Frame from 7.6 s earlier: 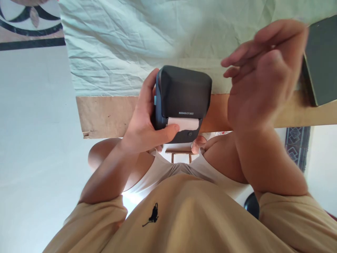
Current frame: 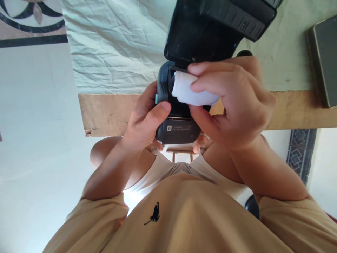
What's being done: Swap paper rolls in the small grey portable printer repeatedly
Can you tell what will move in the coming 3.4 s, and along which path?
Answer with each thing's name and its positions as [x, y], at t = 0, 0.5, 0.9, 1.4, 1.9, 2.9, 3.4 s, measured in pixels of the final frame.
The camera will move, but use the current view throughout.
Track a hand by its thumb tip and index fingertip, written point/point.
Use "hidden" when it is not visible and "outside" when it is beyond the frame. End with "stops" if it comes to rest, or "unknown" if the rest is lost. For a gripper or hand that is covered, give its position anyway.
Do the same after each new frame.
thick white paper roll with narrow core: [194, 89] [185, 94] [184, 101] [184, 104] [185, 123] [179, 130] [179, 129]
right hand: [199, 97]/[189, 90] [196, 96]/[189, 101] [193, 112]/[193, 118] [196, 118]/[198, 110] unknown

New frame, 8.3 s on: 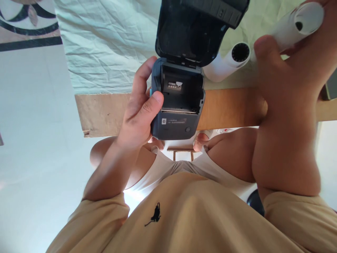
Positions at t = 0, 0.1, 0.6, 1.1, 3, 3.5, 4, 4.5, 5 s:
thin white paper roll with wide black core: [229, 62] [229, 62] [229, 62] [229, 62] [224, 70] [222, 70] [225, 71] [204, 80] [190, 83]
thick white paper roll with narrow core: [291, 28] [280, 32] stops
left hand: [158, 87]/[162, 63] [155, 87]/[161, 62] [148, 97]/[162, 60] [153, 103]/[163, 62] [170, 95]/[165, 63] [138, 57]/[145, 8] [163, 88]/[163, 53] [166, 92]/[168, 58] [160, 99]/[165, 64]
right hand: [250, 42]/[275, 24] [244, 52]/[271, 23] [250, 52]/outside [238, 79]/[239, 39] [214, 88]/[219, 48] [223, 88]/[213, 62] [215, 84]/[211, 62] [204, 92]/[195, 75] [189, 96]/[185, 91]

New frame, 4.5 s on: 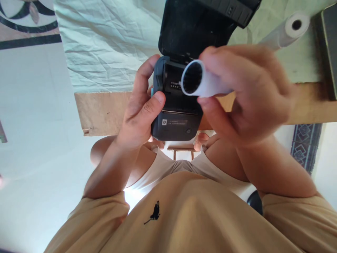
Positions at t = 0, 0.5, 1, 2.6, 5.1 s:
thin white paper roll with wide black core: [205, 79] [190, 82] [184, 93] [183, 123] [173, 122]
left hand: [166, 91]/[168, 56] [160, 98]/[165, 61] [157, 101]/[162, 60] [164, 89]/[149, 44] [135, 75]/[153, 102]
right hand: [206, 92]/[197, 73] [190, 95]/[186, 90] [194, 90]/[180, 83] unknown

